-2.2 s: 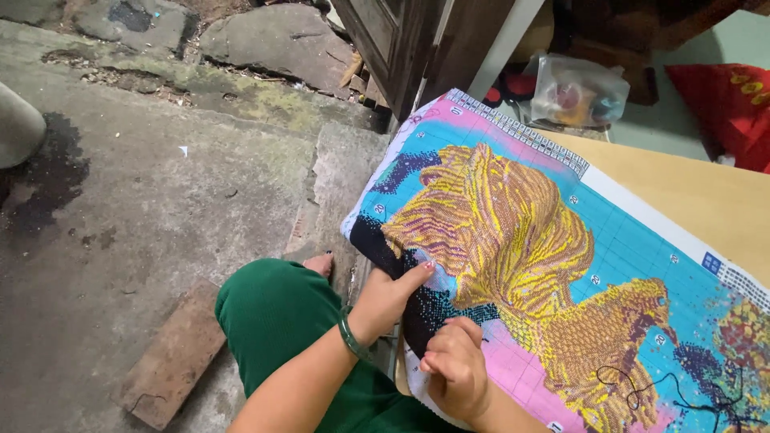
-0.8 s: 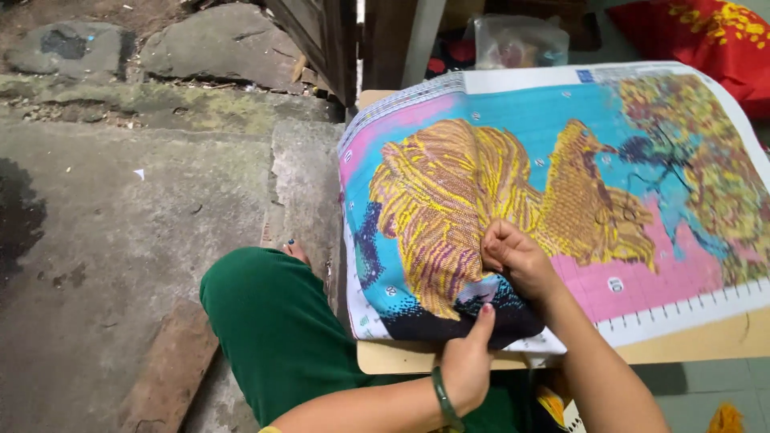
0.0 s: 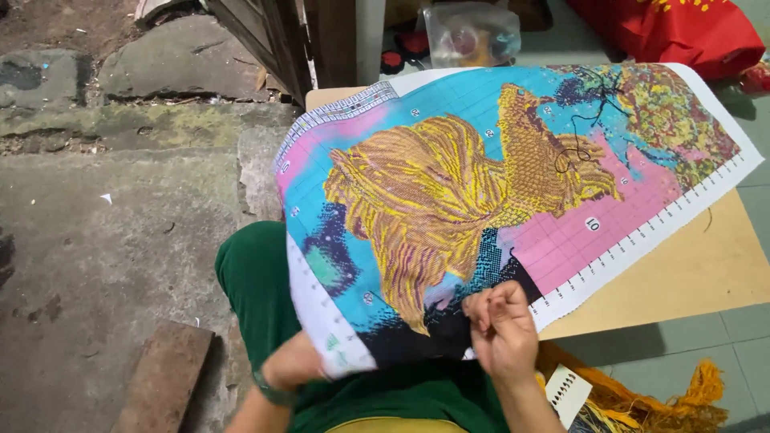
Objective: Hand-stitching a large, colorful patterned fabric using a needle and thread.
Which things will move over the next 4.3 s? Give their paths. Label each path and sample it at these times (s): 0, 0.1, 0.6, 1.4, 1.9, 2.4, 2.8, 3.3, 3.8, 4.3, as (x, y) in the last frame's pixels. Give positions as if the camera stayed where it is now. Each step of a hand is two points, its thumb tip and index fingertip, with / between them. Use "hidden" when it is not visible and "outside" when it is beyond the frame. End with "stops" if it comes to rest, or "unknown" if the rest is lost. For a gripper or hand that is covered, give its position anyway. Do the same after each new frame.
colorful goldfish cross-stitch fabric: (481, 198) (486, 200) (496, 194) (494, 203) (500, 213) (499, 192) (476, 182) (479, 182) (477, 180) (476, 175)
sewing needle with dark thread: hidden hidden (447, 323) (475, 301) (446, 326) (485, 302) (467, 306) (455, 305) (447, 310) (445, 312)
left hand: (345, 361)/(339, 313) (346, 372)/(357, 305) (400, 325)/(411, 297) (350, 360)/(350, 345) (398, 307)/(406, 319) (437, 293)/(439, 298) (436, 290)/(442, 283) (436, 285)/(441, 285) (433, 286)/(439, 291) (436, 287)/(444, 286)
right hand: (498, 295)/(496, 305) (496, 305)/(491, 316) (452, 337)/(453, 337) (489, 280)/(484, 286) (440, 346)/(445, 341) (512, 302)/(513, 296) (484, 313)/(481, 305) (465, 316)/(462, 307) (456, 324)/(452, 315) (457, 323)/(451, 314)

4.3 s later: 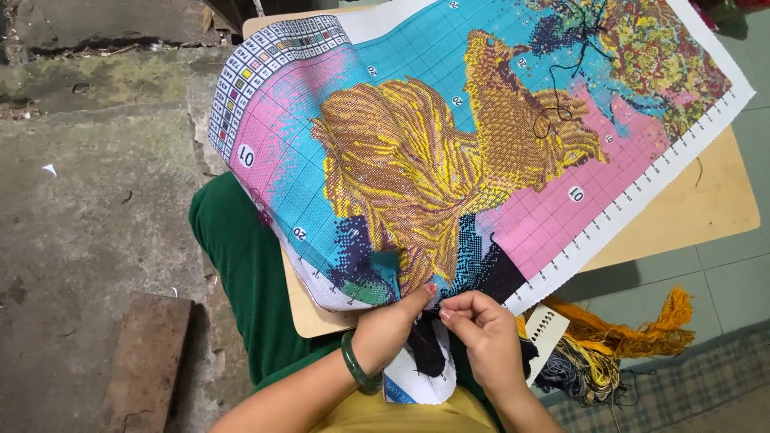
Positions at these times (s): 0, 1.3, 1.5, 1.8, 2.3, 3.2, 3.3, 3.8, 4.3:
sewing needle with dark thread: (436, 308) (442, 301) (442, 300) (441, 291) (484, 249) (445, 282) stops
left hand: (427, 291)/(434, 285) (428, 291)/(433, 282) (430, 290)/(433, 283) (430, 291)/(437, 285) (428, 289)/(432, 290) (416, 281)/(421, 274) (416, 282)/(421, 275) (429, 294)/(431, 288) (429, 293)/(431, 292)
right hand: (449, 319)/(442, 310) (452, 307)/(447, 307) (453, 306)/(448, 305) (452, 295)/(459, 272) (495, 252)/(490, 254) (466, 296)/(451, 283) (464, 297)/(449, 282) (462, 299)/(449, 282) (468, 285)/(450, 288)

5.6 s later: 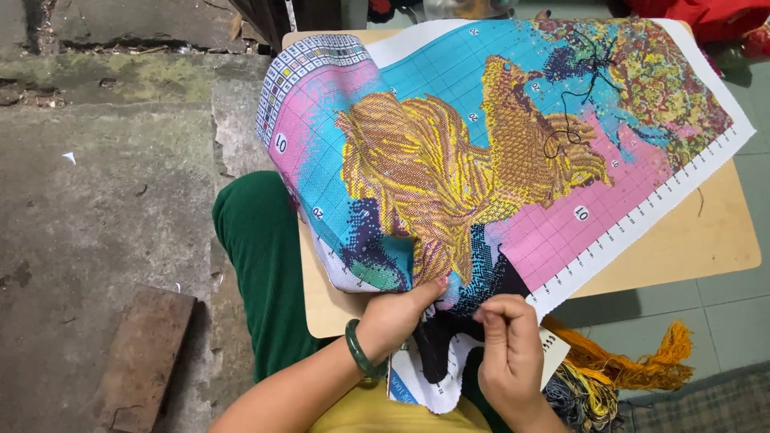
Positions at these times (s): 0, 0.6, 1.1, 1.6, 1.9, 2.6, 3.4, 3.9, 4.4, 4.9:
sewing needle with dark thread: (475, 312) (457, 308) (457, 309) (456, 308) (457, 307) (453, 297) (463, 292) (457, 287) stops
left hand: (439, 288)/(438, 291) (440, 291)/(442, 289) (441, 293)/(442, 293) (443, 296)/(448, 295) (443, 295)/(446, 293) (445, 304)/(451, 312) (427, 280)/(433, 275) (429, 279)/(435, 276) (441, 299)/(444, 296) (440, 298)/(442, 299)
right hand: (487, 318)/(481, 310) (465, 320)/(464, 315) (467, 320)/(464, 314) (465, 316)/(462, 316) (465, 313)/(463, 313) (468, 299)/(462, 296) (479, 302)/(468, 295) (473, 303)/(463, 289) (479, 293)/(462, 288) (477, 290)/(460, 292)

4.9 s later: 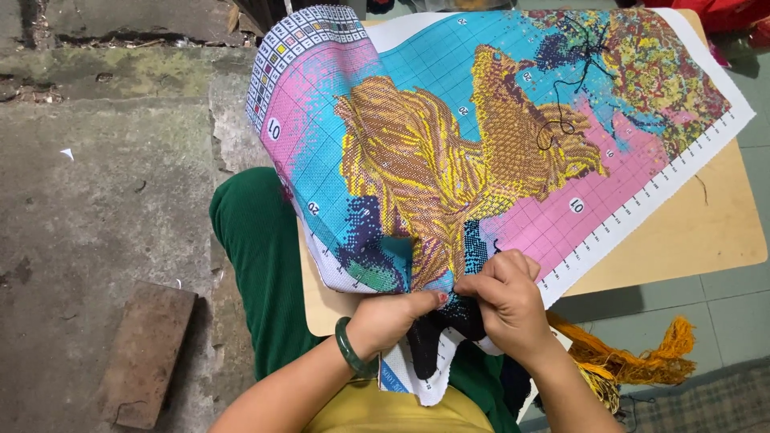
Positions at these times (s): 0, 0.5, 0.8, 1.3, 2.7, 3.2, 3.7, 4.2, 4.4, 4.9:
sewing needle with dark thread: (452, 289) (444, 300) (440, 313) (462, 308) (454, 304) (454, 303) (442, 292) (465, 279) (454, 282) (451, 287)
left hand: (438, 298)/(439, 298) (433, 284)/(437, 287) (433, 279)/(434, 285) (435, 283)/(439, 282) (440, 290)/(442, 292) (441, 292)/(444, 289) (434, 298)/(436, 307) (431, 285)/(432, 294) (423, 280)/(429, 277) (422, 279)/(429, 273)
right hand: (475, 290)/(458, 292) (460, 311)/(449, 295) (457, 338)/(458, 341) (471, 318)/(468, 314) (463, 312)/(461, 312) (464, 310)/(461, 309) (454, 300)/(448, 295) (479, 282)/(477, 278) (468, 296)/(458, 291) (474, 298)/(458, 284)

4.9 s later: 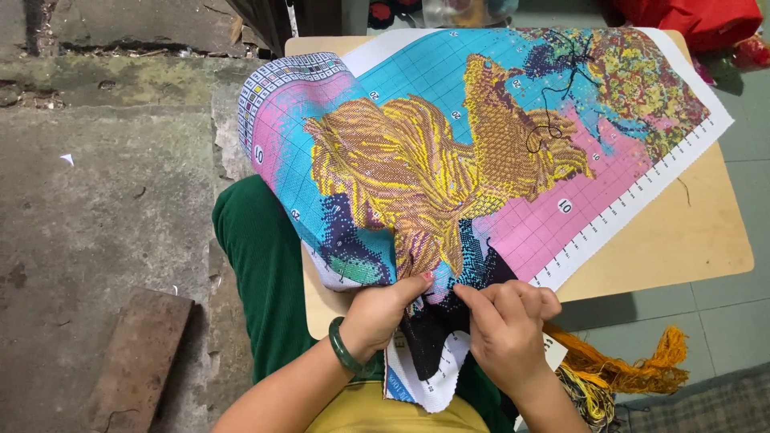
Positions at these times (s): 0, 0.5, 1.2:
left hand: (424, 280)/(430, 275) (434, 292)/(439, 284) (434, 300)/(435, 305)

